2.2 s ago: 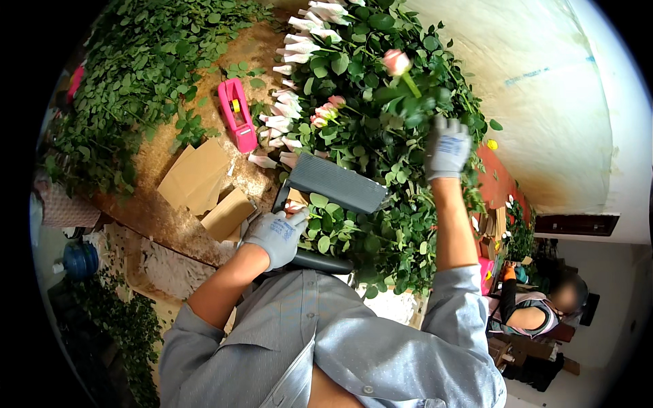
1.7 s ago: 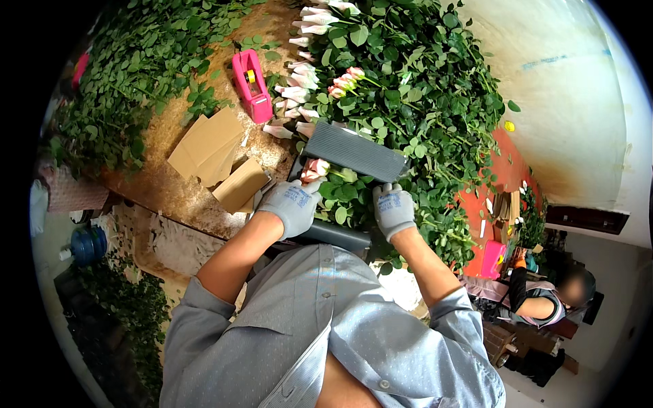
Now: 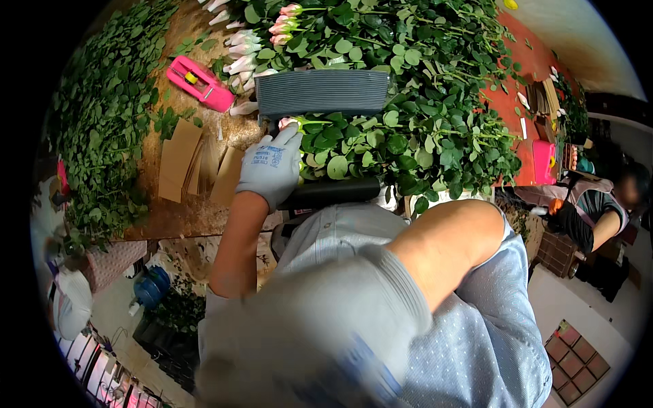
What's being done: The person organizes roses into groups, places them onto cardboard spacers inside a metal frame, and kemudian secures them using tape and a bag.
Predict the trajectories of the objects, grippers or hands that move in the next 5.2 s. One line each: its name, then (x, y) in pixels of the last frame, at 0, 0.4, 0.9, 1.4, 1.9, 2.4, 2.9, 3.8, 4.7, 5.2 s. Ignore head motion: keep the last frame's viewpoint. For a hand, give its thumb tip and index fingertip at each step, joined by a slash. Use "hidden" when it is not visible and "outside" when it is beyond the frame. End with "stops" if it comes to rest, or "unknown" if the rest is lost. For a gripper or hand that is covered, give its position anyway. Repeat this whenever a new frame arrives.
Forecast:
dark gray corrugated wrapping sheet: (323, 98) (323, 98) (323, 98) (306, 204) (329, 128) (323, 116) stops
brown cardboard spacer: (228, 176) (228, 176) (228, 176) (228, 176) (228, 176) (228, 176) (241, 165) (278, 156) (307, 147) (298, 149)
left hand: (294, 154)/(296, 139) (297, 152)/(296, 125) (291, 208)/(270, 190) (268, 224)/(245, 184) (320, 157)/(327, 138) (306, 166)/(309, 162) (244, 188)/(228, 156) (271, 149)/(274, 135) (286, 173)/(286, 156) (303, 195)/(300, 169)
right hand: (263, 313)/(214, 307) (365, 321)/(327, 309) (342, 216)/(314, 201) (329, 248)/(326, 198) (347, 91)/(354, 82) (317, 147)/(308, 126) (312, 146)/(301, 124) (315, 140)/(303, 119) (314, 137)/(327, 136) (312, 138)/(330, 130)

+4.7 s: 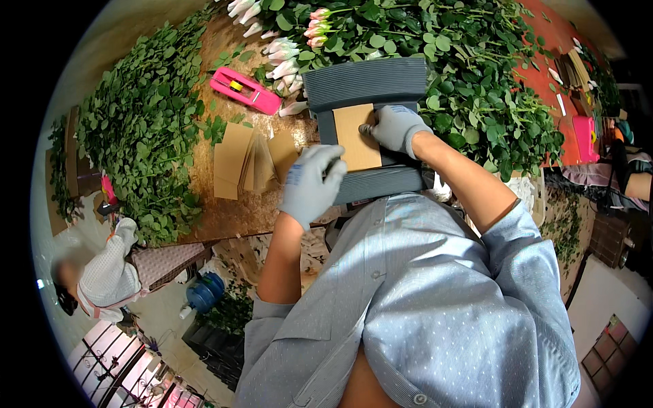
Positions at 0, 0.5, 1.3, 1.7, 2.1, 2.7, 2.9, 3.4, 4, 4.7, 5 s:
brown cardboard spacer: (283, 153) (283, 153) (283, 153) (297, 164) (296, 174) (306, 173) stops
pink rose with leafy stem: hidden hidden hidden hidden hidden hidden hidden hidden hidden (314, 36) (278, 113)
left hand: (340, 164)/(338, 148) (358, 184)/(353, 160) (310, 174)/(299, 158) (314, 193)/(310, 172) (308, 191)/(286, 176) (309, 192)/(279, 174) (304, 186)/(279, 170) (362, 188)/(359, 162) (356, 188)/(360, 168) (354, 186)/(360, 170) (358, 183)/(361, 170)
right hand: (362, 129)/(374, 129) (360, 130)/(376, 122) (360, 135)/(349, 119) (361, 135)/(350, 120) (362, 135)/(351, 119) (362, 133)/(350, 117) (361, 132)/(349, 117) (359, 136)/(349, 117) (366, 22)/(351, 10) outside (416, 52)/(396, 32)

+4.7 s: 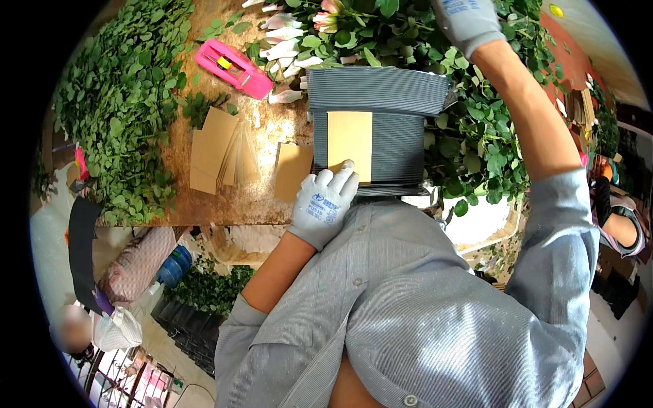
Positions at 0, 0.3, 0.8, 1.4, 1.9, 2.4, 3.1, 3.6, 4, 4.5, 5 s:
pink rose with leafy stem: (325, 20) (275, 125) (340, 135) (337, 162) (334, 172) (336, 173) (339, 174) (339, 174) (339, 174) (339, 174) hidden
pink rose with leafy stem: hidden hidden hidden hidden hidden (326, 25) (323, 24) (333, 65) (346, 123) (336, 153) (325, 146)
right hand: outside (454, 86)/(440, 57) (428, 160)/(426, 140) (354, 162)/(350, 148) (355, 174)/(346, 165) (366, 176)/(351, 168) (411, 32)/(414, 26) outside (469, 143)/(460, 124) (425, 163)/(419, 142) (413, 160)/(402, 144)

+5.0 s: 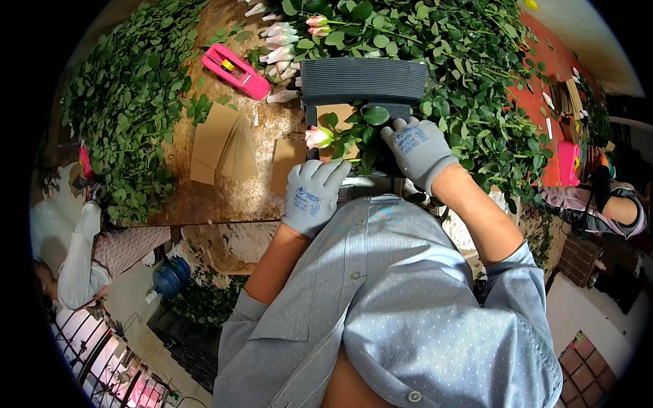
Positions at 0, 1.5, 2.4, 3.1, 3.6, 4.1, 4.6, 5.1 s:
pink rose with leafy stem: (318, 137) (329, 151) stops
pink rose with leafy stem: (318, 31) (318, 31) (318, 31) (318, 31) (318, 31) (323, 38) outside (333, 130)
right hand: (402, 148)/(392, 134) (355, 154)/(350, 142) (354, 154)/(348, 143) (355, 154)/(345, 140) (375, 50)/(371, 32) (394, 50)/(392, 43) (438, 20)/(425, 2) (422, 143)/(418, 133)

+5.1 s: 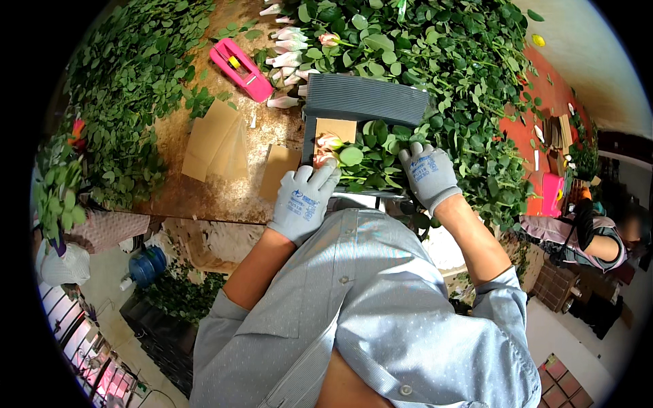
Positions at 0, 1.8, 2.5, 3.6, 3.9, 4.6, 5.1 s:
pink rose with leafy stem: (329, 40) (331, 44) hidden (321, 129) stops
left hand: (324, 194)/(335, 174) (330, 198)/(336, 165) (330, 197)/(337, 163) (329, 194)/(334, 165) (320, 184)/(322, 156) (299, 153)/(302, 140) (330, 170)/(334, 154)
right hand: (413, 165)/(410, 155) (392, 70)/(391, 62) (436, 57)/(433, 34) (341, 140)/(339, 126) (339, 141)/(337, 129) stops

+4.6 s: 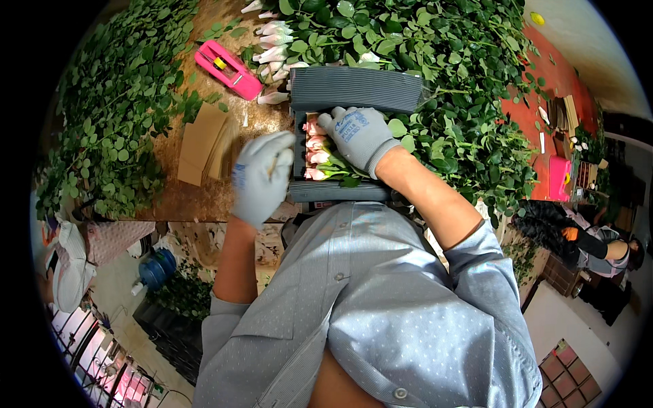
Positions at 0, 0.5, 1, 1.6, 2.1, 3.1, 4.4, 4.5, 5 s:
pink rose with leafy stem: (368, 58) (368, 58) (368, 58) (363, 63) (373, 59) (306, 126) (311, 114) (309, 122) (324, 114)
white mesh bud sleeve: (368, 58) (368, 58) (368, 58) (363, 63) (369, 58) (293, 125) (286, 136) (277, 142) (243, 121)
left hand: (289, 152)/(291, 138) (324, 166)/(326, 149) (318, 169)/(324, 148) (316, 166)/(324, 144) (321, 165)/(327, 145) (266, 127)/(292, 116) (285, 145)/(277, 133) (285, 147)/(278, 134) (306, 140)/(300, 118)
right hand: (336, 132)/(330, 124) (332, 135)/(329, 126) (331, 119)/(330, 105) (391, 67)/(390, 63) (403, 65)/(401, 58) (366, 134)/(355, 106) (358, 113)/(355, 101) (353, 121)/(348, 106) (363, 126)/(364, 117)

